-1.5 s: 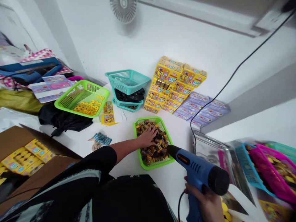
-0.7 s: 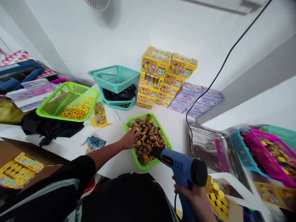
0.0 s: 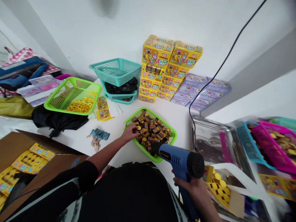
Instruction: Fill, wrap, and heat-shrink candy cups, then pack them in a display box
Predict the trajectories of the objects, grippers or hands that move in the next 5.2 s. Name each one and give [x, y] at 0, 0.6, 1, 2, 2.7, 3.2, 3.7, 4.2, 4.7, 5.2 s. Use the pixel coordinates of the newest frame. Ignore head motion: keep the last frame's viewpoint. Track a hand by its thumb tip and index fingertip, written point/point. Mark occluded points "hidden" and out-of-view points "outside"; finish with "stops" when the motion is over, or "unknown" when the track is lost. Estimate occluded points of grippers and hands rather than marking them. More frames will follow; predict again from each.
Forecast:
blue heat gun: [180, 161] [176, 161] [164, 149] [191, 172] [194, 171] [182, 165] [184, 160] [186, 166] [182, 159] [187, 163]
left hand: [139, 134]/[139, 128] [134, 132]/[133, 133] [131, 120]/[128, 121] [147, 150]/[148, 151] [142, 142]/[142, 142] [139, 144]/[138, 132] [146, 151]/[148, 145] [151, 136]/[147, 124] [128, 142]/[126, 144] [129, 138]/[127, 138]
right hand: [175, 176]/[176, 167] [173, 177]/[174, 167] [163, 166]/[163, 157] [182, 184]/[186, 179] [184, 183]/[187, 179] [177, 180]/[178, 174] [177, 173]/[179, 169] [178, 177]/[181, 172] [176, 172]/[178, 169] [181, 175]/[184, 171]

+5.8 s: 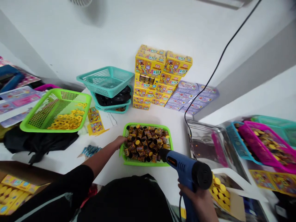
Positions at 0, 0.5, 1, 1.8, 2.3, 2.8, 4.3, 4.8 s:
blue heat gun: [186, 170] [180, 165] [195, 150] [190, 149] [185, 146] [191, 152] [185, 146] [183, 150]
green plastic basket: [147, 144] [155, 125] [157, 118] hidden hidden [161, 112] stops
pile of brown candy cups with yellow lids: [147, 144] [155, 124] [157, 119] hidden hidden [161, 115] [162, 119] [162, 119]
left hand: [129, 138]/[128, 140] [139, 124]/[139, 124] [138, 111]/[137, 112] unknown
right hand: [180, 182]/[182, 178] [174, 174]/[175, 173] [187, 158]/[187, 156] [185, 155]/[184, 154] [180, 156]/[184, 149] [184, 156]/[184, 156] [180, 153]/[182, 150] [179, 158]/[180, 153]

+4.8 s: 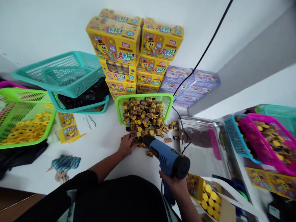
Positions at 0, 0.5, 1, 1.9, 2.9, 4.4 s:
blue heat gun: [168, 159] [172, 148] [177, 137] [174, 168] [190, 168] [180, 136]
pile of brown candy cups with yellow lids: [145, 120] [145, 124] [144, 124] [144, 126] [144, 126] [145, 130]
left hand: [137, 144]/[135, 137] [141, 116]/[139, 108] [137, 144]/[140, 135] [130, 154]/[129, 140] [117, 163]/[120, 155] [142, 116]/[139, 117]

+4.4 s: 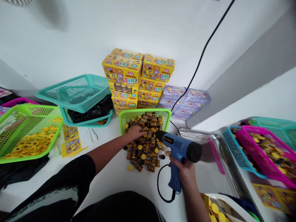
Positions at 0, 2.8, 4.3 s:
blue heat gun: [179, 147] [181, 182] [186, 162]
pile of brown candy cups with yellow lids: [146, 142] [141, 150] [140, 153]
left hand: [143, 129]/[140, 129] [146, 132]/[145, 128] [145, 128]/[143, 123]
right hand: [170, 156]/[172, 155] [179, 198]/[183, 193] [180, 169]/[181, 168]

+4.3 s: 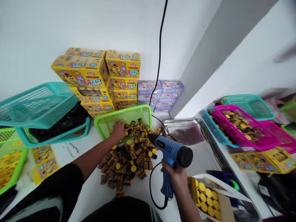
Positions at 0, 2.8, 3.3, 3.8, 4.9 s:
blue heat gun: [171, 152] [199, 142] [195, 141] stops
open yellow display box with white lid: [209, 200] [209, 200] [209, 200] [201, 194] [162, 204]
right hand: [162, 162]/[165, 160] [199, 133]/[197, 133] [184, 144]/[185, 143] [234, 206]/[230, 206] outside/[182, 219]

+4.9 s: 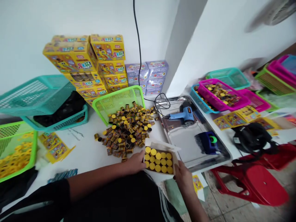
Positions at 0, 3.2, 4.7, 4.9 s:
open yellow display box with white lid: [159, 160] [149, 166] stops
left hand: [146, 164]/[148, 157] [121, 182]/[122, 178] [144, 160]/[148, 157] [145, 159]/[149, 157]
right hand: [177, 164]/[174, 165] [156, 186]/[155, 186] [156, 159]/[157, 155] [156, 157]/[158, 151]

